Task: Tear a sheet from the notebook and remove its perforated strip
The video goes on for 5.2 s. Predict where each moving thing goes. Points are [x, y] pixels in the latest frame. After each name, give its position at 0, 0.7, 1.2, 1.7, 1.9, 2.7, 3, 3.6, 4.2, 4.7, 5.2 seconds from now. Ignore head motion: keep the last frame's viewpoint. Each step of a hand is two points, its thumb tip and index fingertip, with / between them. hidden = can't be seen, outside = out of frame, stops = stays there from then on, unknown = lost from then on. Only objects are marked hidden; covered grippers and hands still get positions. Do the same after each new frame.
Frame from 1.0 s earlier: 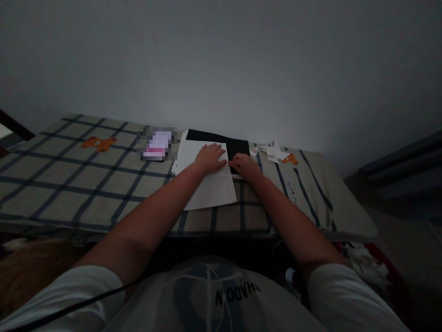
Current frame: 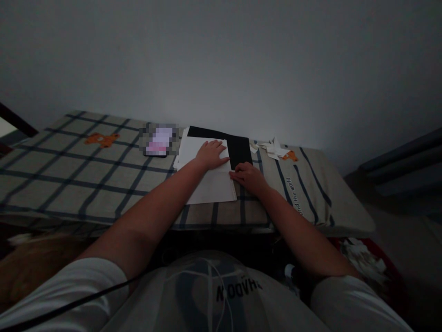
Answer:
left hand: [228, 158]/[225, 148] [228, 158]/[225, 147] [228, 171]/[226, 172] [230, 191]/[228, 171] [230, 191]/[229, 172] [228, 190]/[228, 188] [228, 189]/[228, 189] [229, 190]/[231, 189] [228, 191]/[233, 188] [228, 191]/[230, 191] [229, 191]/[230, 190]
right hand: [231, 176]/[230, 177] [232, 187]/[231, 186] [232, 186]/[231, 182] [233, 196]/[228, 184] [232, 196]/[229, 184] [236, 195]/[233, 198] [236, 196]/[232, 200] [235, 187]/[231, 187] [234, 187]/[232, 188] [235, 187]/[234, 188] [235, 197]/[236, 198]

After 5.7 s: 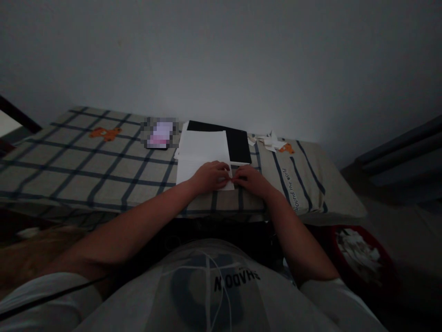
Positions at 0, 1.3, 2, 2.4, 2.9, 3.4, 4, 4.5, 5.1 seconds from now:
white notebook sheet with perforated edge: [204, 160] [204, 159] [204, 159] [203, 159] [203, 159] [203, 160] [204, 163] [205, 161] [214, 134]
left hand: [226, 181]/[229, 180] [227, 180]/[228, 180] [227, 180]/[228, 180] [226, 181]/[228, 179] [226, 181]/[228, 180] [226, 183]/[228, 166] [221, 153]/[221, 143] [219, 151]/[220, 138] [224, 159]/[226, 151]
right hand: [233, 181]/[232, 183] [230, 164]/[230, 167] [231, 161]/[230, 165] [229, 154]/[229, 156] [227, 145]/[227, 147] [224, 137]/[224, 139] [221, 139]/[222, 135] [224, 139]/[223, 131] [245, 140]/[245, 140]

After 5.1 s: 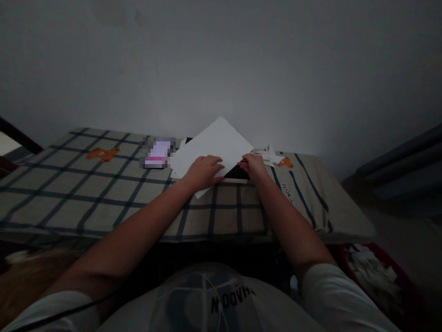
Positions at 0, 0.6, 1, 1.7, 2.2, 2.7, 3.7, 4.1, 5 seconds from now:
white notebook sheet with perforated edge: [212, 153] [224, 160] [225, 156] [233, 155] [230, 159] stops
left hand: [223, 178]/[224, 169] [213, 181]/[214, 178] [214, 169]/[214, 169] [215, 157]/[215, 158] [215, 161]/[212, 162] stops
right hand: [243, 157]/[243, 157] [258, 164]/[260, 164] [222, 172]/[220, 172] [219, 151]/[215, 155] [215, 160]/[212, 159] [216, 159]/[216, 157] [215, 159]/[216, 159] [215, 160]/[216, 160] [215, 161]/[217, 163]

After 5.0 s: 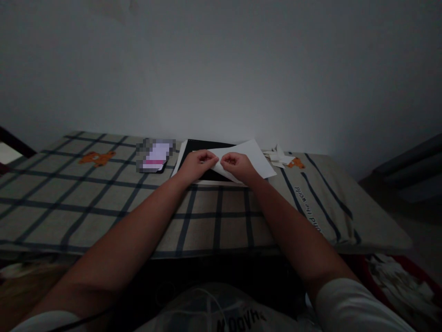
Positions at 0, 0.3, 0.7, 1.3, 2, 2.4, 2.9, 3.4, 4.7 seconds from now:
left hand: [218, 159]/[216, 162] [220, 162]/[218, 164] [218, 159]/[218, 164] [221, 161]/[218, 164] [208, 149]/[207, 152] [217, 155]/[215, 159] [218, 157]/[216, 160] [218, 159]/[216, 161] [217, 161]/[215, 164]
right hand: [220, 163]/[222, 165] [219, 164]/[221, 166] [221, 164]/[222, 166] [220, 163]/[223, 163] [222, 166]/[224, 166] [219, 162]/[222, 164] [223, 154]/[221, 159] [221, 158]/[218, 157] [219, 163]/[218, 160]

